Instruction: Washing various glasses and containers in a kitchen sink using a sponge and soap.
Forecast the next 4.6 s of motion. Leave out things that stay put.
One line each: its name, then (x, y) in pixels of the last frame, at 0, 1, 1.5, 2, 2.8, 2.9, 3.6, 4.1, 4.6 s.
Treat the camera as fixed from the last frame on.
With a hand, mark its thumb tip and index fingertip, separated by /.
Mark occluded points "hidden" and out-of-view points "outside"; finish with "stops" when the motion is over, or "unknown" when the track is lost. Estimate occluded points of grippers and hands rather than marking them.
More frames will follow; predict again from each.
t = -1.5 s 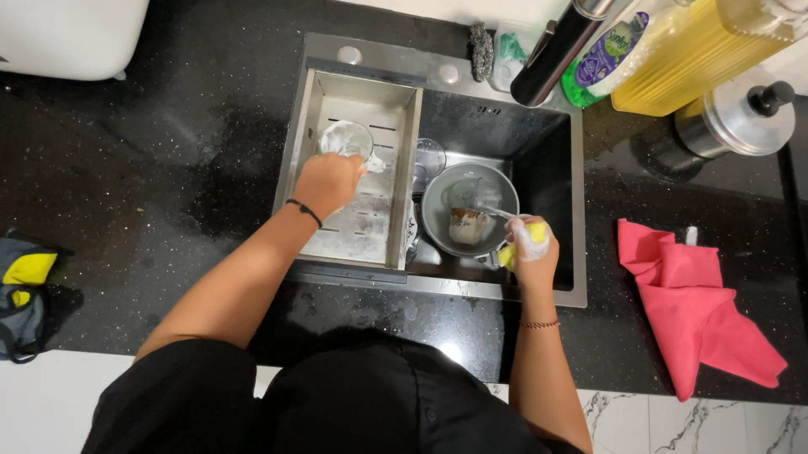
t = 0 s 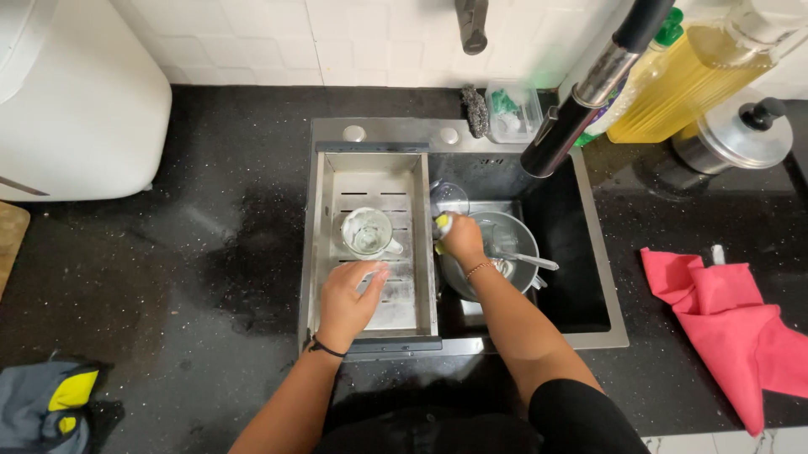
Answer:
yellow sponge: (442, 231) (516, 275) (597, 289) (535, 263) (526, 268) (531, 274) (495, 269) (500, 274) (526, 283)
tall purple-tinted clear mug: (447, 203) (476, 241) (491, 254) (494, 248) (496, 255) (502, 253) (493, 266) (504, 270) (533, 283)
left hand: (386, 274)/(384, 267) (474, 275)/(434, 230) (447, 236)/(462, 226) (450, 234)/(471, 233) (460, 238)/(457, 220) (455, 237)/(458, 220) (457, 240)/(460, 227) (467, 242)/(467, 230) (494, 253)/(493, 232)
right hand: (443, 240)/(445, 222) (527, 237)/(509, 239) (630, 249)/(577, 262) (540, 285)/(552, 268) (534, 332)/(528, 281) (545, 336)/(547, 279) (509, 320)/(506, 301) (513, 312)/(498, 286) (542, 355)/(522, 278)

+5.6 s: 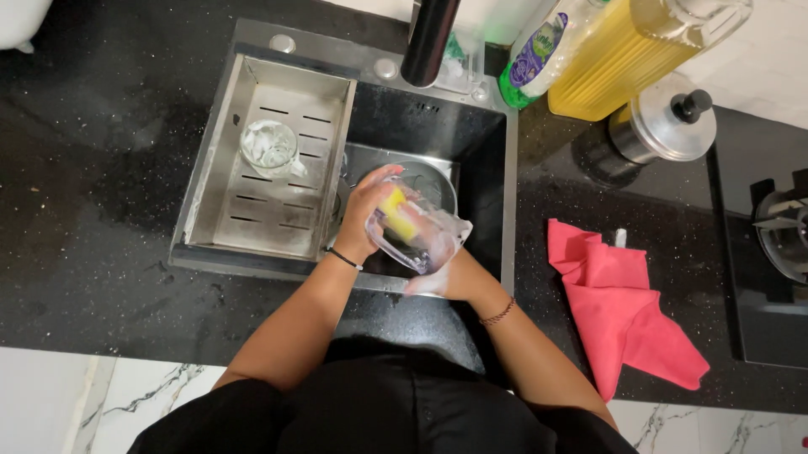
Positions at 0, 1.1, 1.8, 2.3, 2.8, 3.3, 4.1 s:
yellow sponge: (398, 214) (445, 208) (450, 178) (468, 185) (454, 188) (481, 184) (460, 183)
tall purple-tinted clear mug: (417, 230) (417, 216) (408, 202) (419, 202) (421, 195) (426, 207) (413, 209)
left hand: (386, 189)/(400, 169) (405, 203)/(417, 197) (380, 187)/(396, 182) (381, 187)/(389, 209) (373, 179)/(383, 201) (405, 197)/(392, 173) (415, 213)/(394, 169)
right hand: (407, 276)/(405, 206) (437, 210)/(442, 199) (433, 171)/(448, 154) (457, 179)/(473, 156) (442, 186)/(468, 155) (471, 175)/(471, 169) (450, 179)/(453, 168)

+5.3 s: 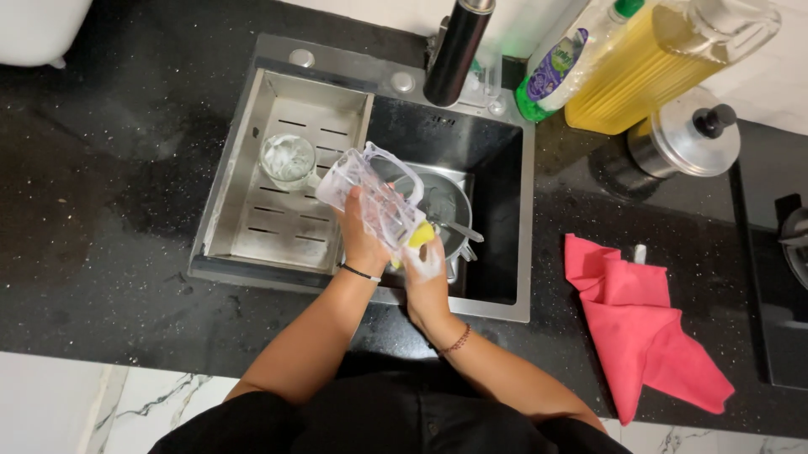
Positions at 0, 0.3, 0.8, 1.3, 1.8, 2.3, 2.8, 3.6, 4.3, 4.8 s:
yellow sponge: (418, 240) (429, 247) (446, 195) (444, 219) (429, 223) (453, 217) (498, 205) (457, 234) (446, 246) (507, 205)
tall purple-tinted clear mug: (371, 197) (373, 196) (407, 227) (439, 190) (437, 198) (424, 206) (440, 209) (434, 213) (442, 231) (435, 212)
left hand: (357, 190)/(359, 175) (366, 187)/(340, 165) (407, 225)/(400, 172) (413, 209)/(420, 191) (414, 209)/(431, 208) (397, 204)/(410, 200) (431, 231)/(423, 225) (422, 217)/(416, 205) (423, 217)/(416, 209) (407, 202)/(419, 195)
right hand: (404, 248)/(409, 228) (435, 254)/(428, 243) (439, 199)/(440, 185) (440, 231)/(455, 207) (423, 230)/(448, 194) (445, 217)/(459, 195) (491, 205)/(516, 192) (472, 229)/(459, 225) (457, 250)/(446, 234) (494, 201)/(508, 187)

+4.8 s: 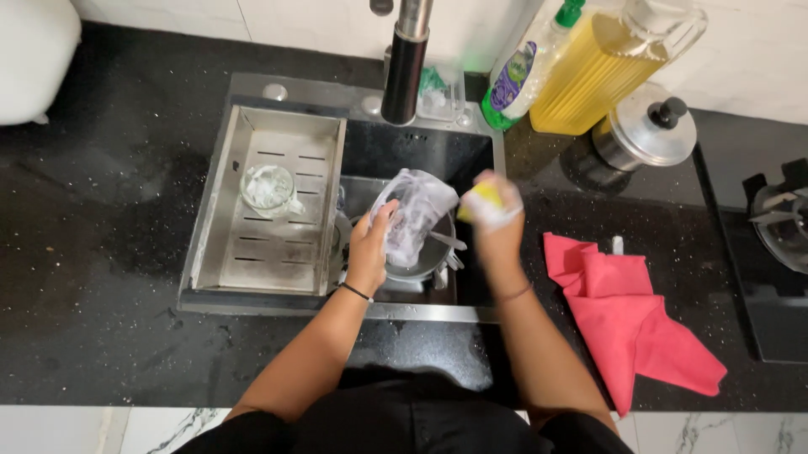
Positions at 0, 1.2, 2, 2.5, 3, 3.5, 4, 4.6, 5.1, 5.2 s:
yellow sponge: (480, 201) (462, 203) (421, 235) (383, 258) (371, 258) (380, 210) (345, 134) (312, 145) (366, 155) (404, 173)
tall purple-tinted clear mug: (414, 216) (423, 243) (385, 214) (323, 207) (313, 197) (304, 197) (292, 108) (265, 122) stops
left hand: (386, 208)/(398, 201) (430, 251)/(425, 220) (397, 219)/(396, 202) (332, 201)/(353, 197) (334, 214)/(323, 179) (327, 242)/(286, 172) (289, 223)/(276, 199) (288, 224)/(282, 197) (284, 213)/(286, 203) (283, 209)/(285, 201)
right hand: (467, 199)/(479, 184) (451, 206)/(458, 192) (412, 229)/(419, 210) (368, 277)/(365, 261) (360, 257)/(371, 241) (356, 223)/(361, 221) (325, 141)/(331, 137) (300, 154)/(304, 149) (345, 165)/(349, 147) (386, 184)/(389, 166)

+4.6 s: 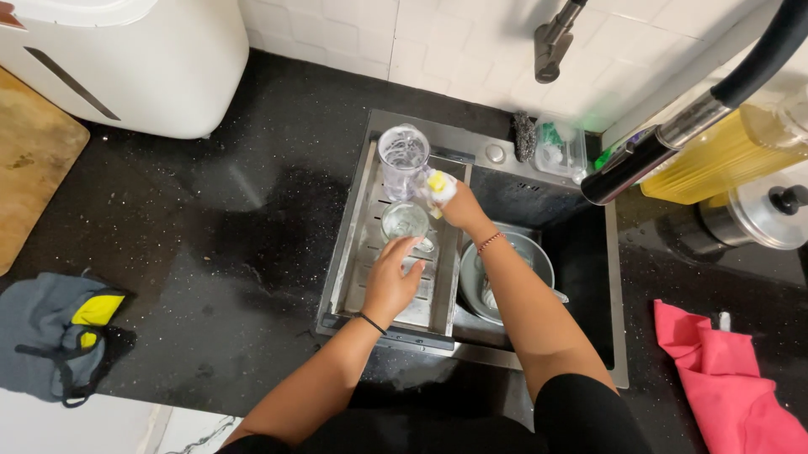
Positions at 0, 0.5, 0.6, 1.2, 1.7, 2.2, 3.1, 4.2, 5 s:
yellow sponge: (437, 185) (500, 205) (537, 228) (546, 256) (526, 267) (522, 261) (559, 256) (556, 257) (519, 277)
clear drinking glass: hidden hidden hidden (505, 264) (511, 264) (501, 260) (501, 251) (499, 235) (521, 273)
metal spoon: (550, 293) (550, 293) (550, 293) (550, 293) hidden hidden (549, 266) (513, 304) (513, 304)
left hand: (422, 264)/(421, 237) (410, 249)/(413, 240) (409, 245)/(412, 238) (489, 285)/(487, 268) (508, 273)/(508, 242) (512, 283)/(512, 243) (492, 259)/(490, 240) (496, 222)/(484, 216) (512, 253)/(506, 244)
right hand: (425, 192)/(427, 187) (481, 213)/(482, 195) (518, 236)/(520, 218) (537, 265)/(540, 256) (519, 270)/(528, 259) (517, 267)/(523, 255) (545, 254)/(546, 248) (563, 244)/(557, 236) (533, 287)/(526, 273)

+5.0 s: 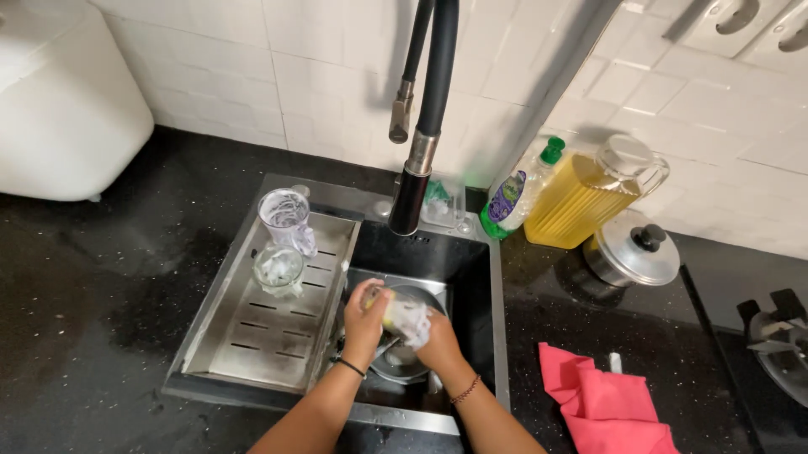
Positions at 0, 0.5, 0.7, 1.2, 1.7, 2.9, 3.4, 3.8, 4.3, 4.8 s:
yellow sponge: (390, 315) (393, 316) (385, 321) (373, 312) (389, 315) (390, 327) (407, 325) (424, 314) (384, 326) (421, 299)
clear drinking glass: (395, 313) (398, 310) (393, 315) (391, 313) (400, 315) (397, 320) (420, 321) (410, 329) (382, 315) (398, 322)
left hand: (380, 292)/(378, 284) (379, 290)/(380, 284) (369, 287)/(374, 286) (357, 286)/(364, 283) (380, 294)/(381, 289) (382, 293)/(381, 294) (403, 307)/(397, 307) (414, 319)/(417, 304) (375, 292)/(372, 282) (387, 298)/(395, 289)
right hand: (403, 325)/(397, 311) (391, 336)/(389, 314) (386, 341)/(377, 311) (387, 344)/(384, 318) (394, 329)/(400, 309) (380, 343)/(386, 314) (407, 344)/(408, 318) (435, 310)/(423, 293) (372, 339)/(383, 296) (409, 299)/(414, 274)

